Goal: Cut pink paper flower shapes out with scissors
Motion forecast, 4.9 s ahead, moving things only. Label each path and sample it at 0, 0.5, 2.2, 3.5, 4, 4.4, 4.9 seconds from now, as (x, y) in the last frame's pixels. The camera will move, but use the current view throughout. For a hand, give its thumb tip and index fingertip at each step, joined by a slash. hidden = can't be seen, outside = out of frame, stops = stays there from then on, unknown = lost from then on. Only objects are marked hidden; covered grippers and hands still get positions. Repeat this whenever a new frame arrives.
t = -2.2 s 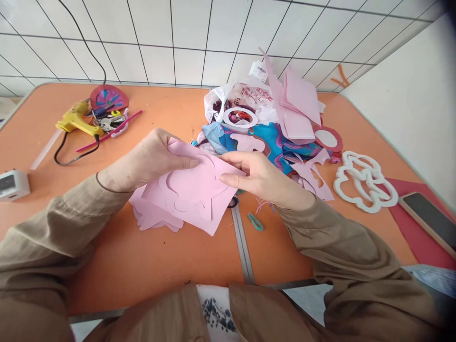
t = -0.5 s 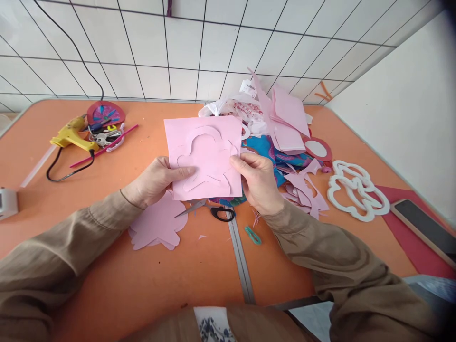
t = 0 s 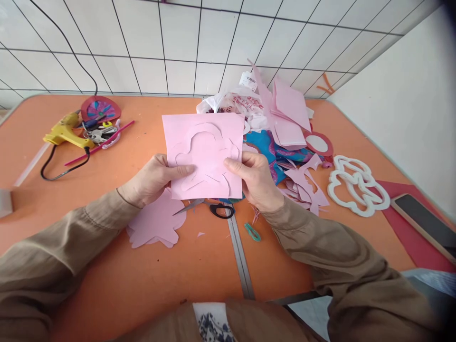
pink paper sheet with flower template: (204, 157) (207, 157) (204, 157) (205, 157) (204, 157) (203, 154) (186, 128)
left hand: (200, 168)/(198, 167) (199, 171)/(200, 171) (200, 172)/(201, 168) (201, 176)/(206, 174) (203, 177)/(202, 179) (200, 174)/(200, 174) (189, 155)/(188, 156)

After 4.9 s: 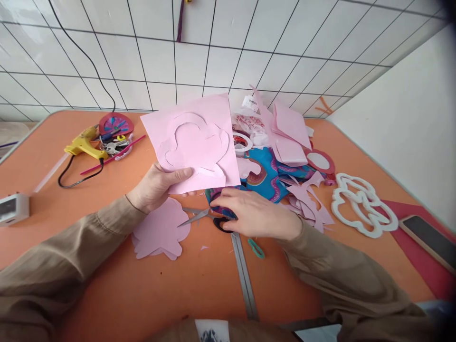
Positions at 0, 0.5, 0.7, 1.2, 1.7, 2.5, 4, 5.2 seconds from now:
pink paper sheet with flower template: (195, 145) (190, 139) (189, 140) (188, 138) (180, 130) (166, 119) (181, 131) (182, 132)
black-handled scissors: (212, 213) (209, 211) (208, 209) (211, 211) (237, 218) (247, 179) (238, 181) (236, 180)
left hand: (197, 170)/(196, 170) (195, 165)/(193, 165) (195, 164)/(194, 165) (194, 163)/(192, 164) (187, 157)/(187, 154) (180, 150)/(180, 152) (191, 163)/(189, 162) (190, 162)/(190, 161)
right hand: (223, 220)/(215, 212) (224, 218)/(214, 204) (222, 214)/(211, 205) (228, 211)/(209, 199) (231, 228)/(219, 215) (246, 197)/(235, 191) (235, 200)/(229, 192) (233, 203)/(228, 192)

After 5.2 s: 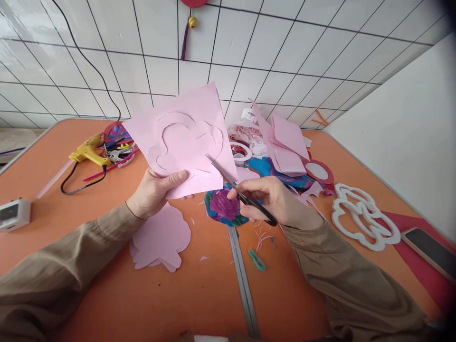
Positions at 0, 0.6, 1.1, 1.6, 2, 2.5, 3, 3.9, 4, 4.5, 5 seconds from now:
pink paper sheet with flower template: (185, 143) (186, 144) (185, 142) (209, 172) (217, 182) (214, 180) (216, 179) (216, 179) (216, 179) (215, 183) (213, 186)
black-handled scissors: (237, 190) (240, 196) (221, 213) (233, 228) stops
left hand: (192, 172)/(191, 170) (190, 171)/(188, 165) (191, 170)/(190, 169) (211, 195)/(207, 199) (218, 205)/(214, 206) (218, 203)/(213, 207) (217, 206)/(213, 207) (215, 207)/(212, 205) (214, 208)/(211, 208) (206, 195)/(206, 199) (204, 191)/(204, 192)
right hand: (234, 213)/(228, 202) (247, 224)/(227, 204) (238, 217)/(231, 214) (242, 173)/(244, 184) (232, 186)/(247, 198) (232, 188)/(255, 200) (236, 186)/(264, 200) (236, 186)/(258, 199) (236, 186)/(258, 199) (231, 188)/(249, 199) (228, 189)/(241, 200)

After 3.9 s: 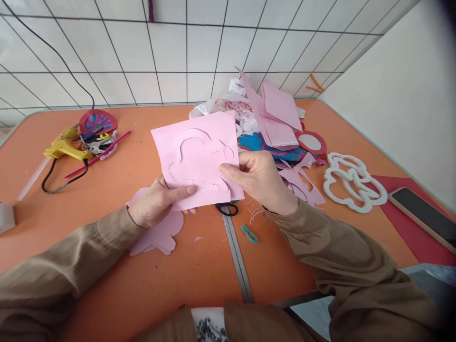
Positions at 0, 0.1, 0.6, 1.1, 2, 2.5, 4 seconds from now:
pink paper sheet with flower template: (199, 161) (200, 161) (200, 166) (199, 169) (194, 172) (193, 171) (188, 164)
left hand: (201, 189)/(199, 188) (200, 190)/(199, 191) (191, 178)/(192, 183) (188, 175)/(190, 176) (180, 163)/(181, 173) (180, 163)/(181, 170) (173, 156)/(176, 157)
right hand: (222, 166)/(244, 176) (221, 166)/(244, 176) (218, 168)/(237, 178) (214, 170)/(229, 179) (210, 174)/(222, 182) (211, 174)/(224, 183) (207, 194)/(213, 200)

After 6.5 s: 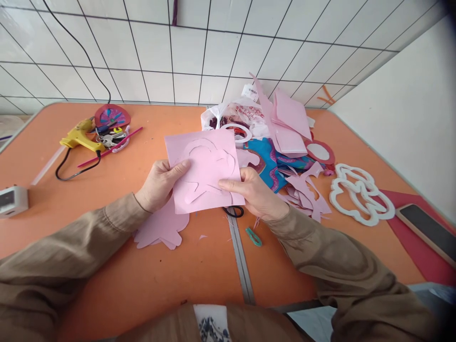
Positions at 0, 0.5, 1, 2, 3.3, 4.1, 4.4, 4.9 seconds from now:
pink paper sheet with flower template: (204, 171) (213, 160) (217, 155) (216, 152) stops
left hand: (194, 160)/(192, 169) (192, 170)/(186, 178) (197, 169)/(200, 166) stops
right hand: (212, 186)/(218, 189) (220, 172)/(222, 178) unknown

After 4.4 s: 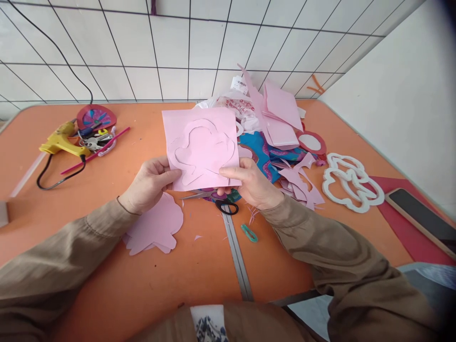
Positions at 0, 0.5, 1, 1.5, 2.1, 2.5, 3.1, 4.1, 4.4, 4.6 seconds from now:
left hand: (188, 172)/(188, 168) (187, 171)/(189, 168) (186, 171)/(187, 167) (184, 170)/(185, 166) (185, 171)/(184, 166) (186, 174)/(182, 173) (188, 176)/(186, 174) (187, 175)/(186, 171) (183, 169)/(188, 170) (191, 173)/(193, 180)
right hand: (215, 173)/(218, 179) (214, 174)/(219, 181) (226, 165)/(227, 179) (225, 171)/(222, 181) (222, 171)/(223, 181) (221, 159)/(229, 167) (219, 159)/(233, 168) (222, 159)/(243, 171) stops

